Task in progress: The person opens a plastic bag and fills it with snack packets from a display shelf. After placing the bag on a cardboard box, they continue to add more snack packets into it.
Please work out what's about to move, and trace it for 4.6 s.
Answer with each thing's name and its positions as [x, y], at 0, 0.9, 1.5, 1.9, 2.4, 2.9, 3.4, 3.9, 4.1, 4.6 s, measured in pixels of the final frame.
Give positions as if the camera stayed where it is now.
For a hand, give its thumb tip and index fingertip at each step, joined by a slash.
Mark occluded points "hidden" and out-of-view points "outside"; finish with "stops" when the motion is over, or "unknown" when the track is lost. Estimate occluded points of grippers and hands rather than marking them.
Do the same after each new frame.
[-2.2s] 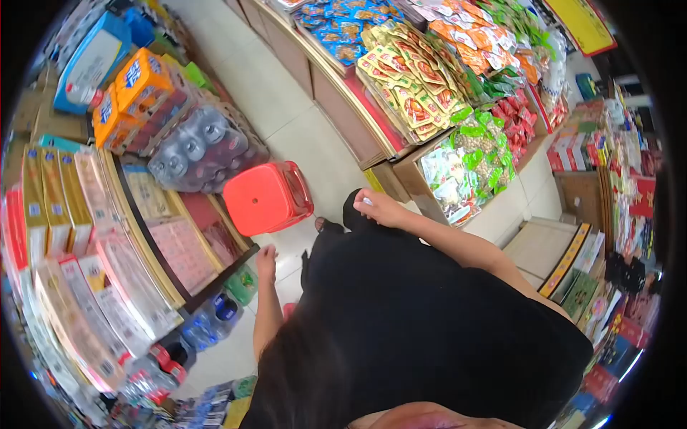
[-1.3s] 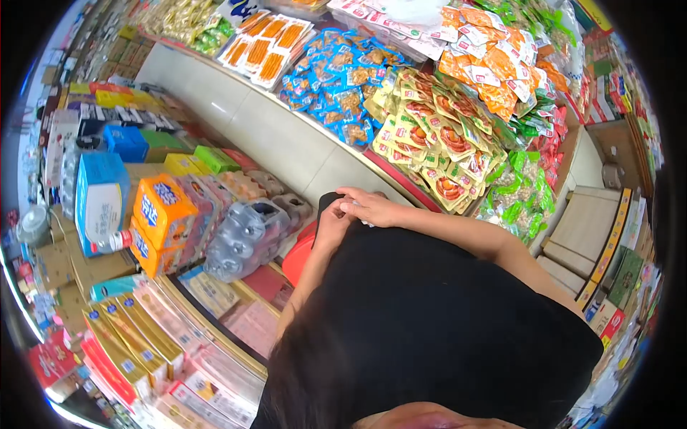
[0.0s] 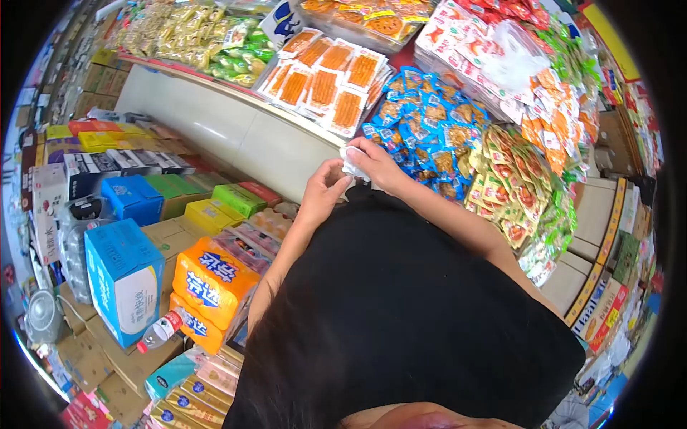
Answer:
translucent white plastic bag: [353, 164] [352, 116] [339, 108] [342, 121] [332, 121] [342, 135] [339, 129] [342, 93] [348, 99] [331, 97]
left hand: [347, 177]/[348, 166] [343, 123]/[340, 122] [321, 125]/[314, 119] [339, 130]/[334, 124] [314, 121]/[314, 121] [321, 128]/[321, 126] [308, 128]/[310, 127] [258, 145]/[260, 141] [261, 147]/[262, 143] [360, 137]/[337, 115]
right hand: [348, 151]/[345, 151] [357, 128]/[364, 110] [366, 95]/[363, 101] [354, 119]/[358, 119] [355, 122]/[357, 124] [357, 123]/[352, 127] [366, 117]/[362, 123] [420, 79]/[414, 81] [424, 74]/[416, 75] [349, 105]/[348, 110]

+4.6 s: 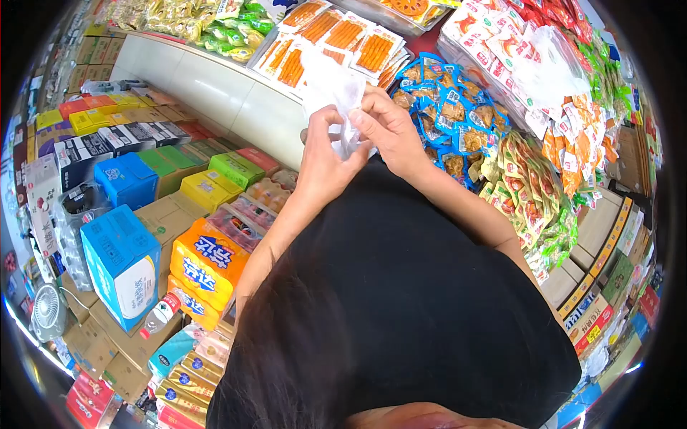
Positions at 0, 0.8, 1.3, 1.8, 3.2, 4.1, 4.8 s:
translucent white plastic bag: [335, 99] [342, 112] [346, 126] [323, 105] [311, 104] [306, 103] [322, 91]
left hand: [365, 147]/[341, 119] [348, 141]/[344, 129] [322, 130]/[324, 128] [218, 130]/[224, 119] [223, 135]/[230, 131] [241, 131]/[229, 120] [332, 141]/[322, 121]
right hand: [356, 115]/[354, 118] [352, 129]/[354, 120] [364, 117]/[366, 119] [447, 73]/[436, 74] [389, 112]/[379, 112] [378, 116]/[394, 122] [354, 133]/[372, 140]

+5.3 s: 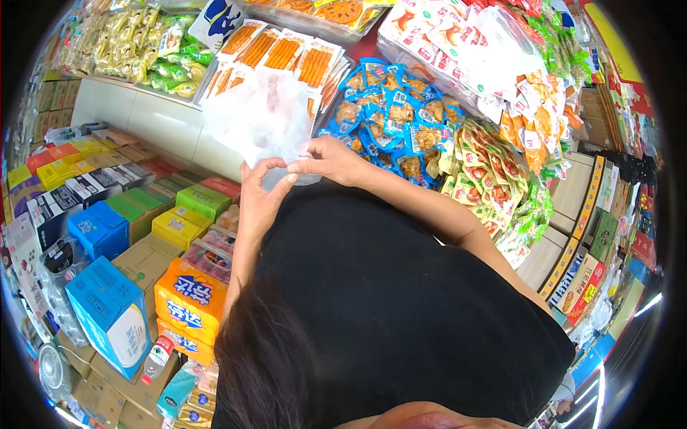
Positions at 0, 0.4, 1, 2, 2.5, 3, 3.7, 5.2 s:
translucent white plastic bag: [263, 120] [267, 119] [269, 122] [263, 130] [243, 148] [261, 150] [226, 160] [226, 66]
left hand: [290, 177]/[280, 165] [290, 175]/[282, 166] [279, 165]/[276, 164] [205, 162]/[198, 156] [268, 148]/[267, 148] [205, 173]/[202, 166] [236, 153]/[232, 143] [253, 104]/[249, 94]
right hand: [290, 169]/[313, 169] [289, 164]/[315, 165] [295, 159]/[304, 165] [324, 127]/[322, 127] [288, 160]/[306, 152] [320, 101]/[337, 105] [306, 135]/[324, 130] [250, 90]/[229, 69]

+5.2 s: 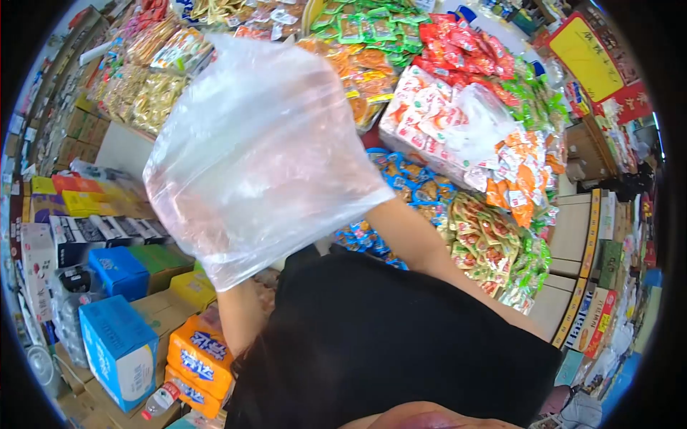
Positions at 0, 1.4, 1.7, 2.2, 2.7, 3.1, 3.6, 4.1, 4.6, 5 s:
translucent white plastic bag: [263, 156] [261, 207] [243, 203] [248, 199] [232, 211] [214, 244] [203, 260] [205, 225] [202, 193] [188, 182]
left hand: [282, 188]/[279, 180] [289, 214]/[287, 205] [263, 228]/[260, 219] [217, 236]/[208, 222] [186, 223]/[176, 207] [175, 288]/[180, 276] [172, 282]/[177, 280] [170, 231]/[177, 238] [187, 190]/[194, 195] [176, 182]/[182, 188]
right hand: [283, 178]/[267, 159] [307, 117]/[300, 91] [291, 122]/[287, 96] [255, 206]/[259, 183] [240, 238]/[242, 207] [217, 273]/[214, 249] [208, 289]/[206, 274] [300, 206]/[314, 187] [281, 206]/[311, 181] [266, 192]/[309, 175]

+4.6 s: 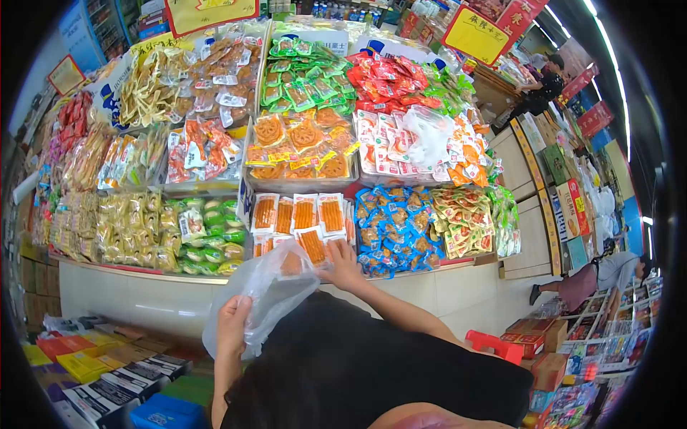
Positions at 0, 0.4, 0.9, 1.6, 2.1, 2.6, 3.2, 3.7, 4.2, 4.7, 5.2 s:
translucent white plastic bag: [263, 295] [234, 293] [234, 300] [265, 306] [261, 303] [266, 297] [255, 303] [252, 282] [260, 284] [244, 291] [251, 295]
bunch of orange snack stick packets: [336, 247] [336, 247] [336, 247] [335, 245] [335, 237] [341, 240] [276, 273] [274, 277] [270, 283] [264, 293] [252, 307]
left hand: [246, 299]/[253, 301] [222, 299]/[229, 302] [222, 306]/[228, 308] [259, 319]/[265, 320] [251, 311]/[258, 311] [264, 281]/[270, 277] [293, 276]/[301, 266] [236, 264]/[242, 267] [222, 273]/[227, 266] [197, 309]/[201, 291] [216, 315]/[226, 301]
right hand: [317, 274]/[331, 241] [297, 269]/[325, 237] [304, 268]/[322, 234] [313, 269]/[320, 235] [335, 257]/[337, 226] [347, 252]/[344, 234] [287, 286]/[283, 281] [276, 273]/[267, 257] [305, 264]/[305, 259] [280, 261]/[286, 263] [324, 236]/[318, 210]

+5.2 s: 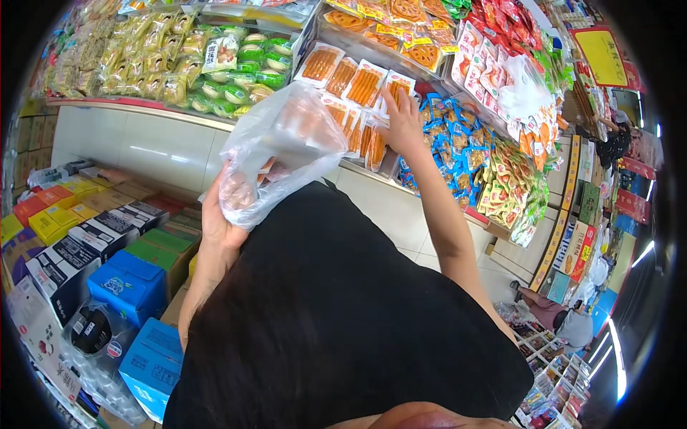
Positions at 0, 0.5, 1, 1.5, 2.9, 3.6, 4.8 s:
translucent white plastic bag: [281, 152] [284, 149] [293, 149] [293, 150] [297, 143] [286, 142] [267, 163]
bunch of orange snack stick packets: [268, 168] [273, 165] [282, 166] [282, 167] [287, 157] [290, 154] [262, 176]
bunch of orange snack stick packets: [398, 92] [398, 92] [398, 92] [398, 92] [374, 80] [350, 115] [263, 161]
left hand: [221, 168]/[242, 151] [212, 162]/[239, 147] [246, 149]/[256, 143] [244, 155]/[254, 151] [249, 147]/[260, 143] [258, 127]/[270, 123] [210, 176]/[222, 168]
right hand: [381, 119]/[390, 87] [368, 126]/[364, 84] [375, 111]/[355, 80] [377, 108]/[355, 78] [376, 101]/[373, 70] [358, 130]/[364, 99] [312, 95]/[309, 62]

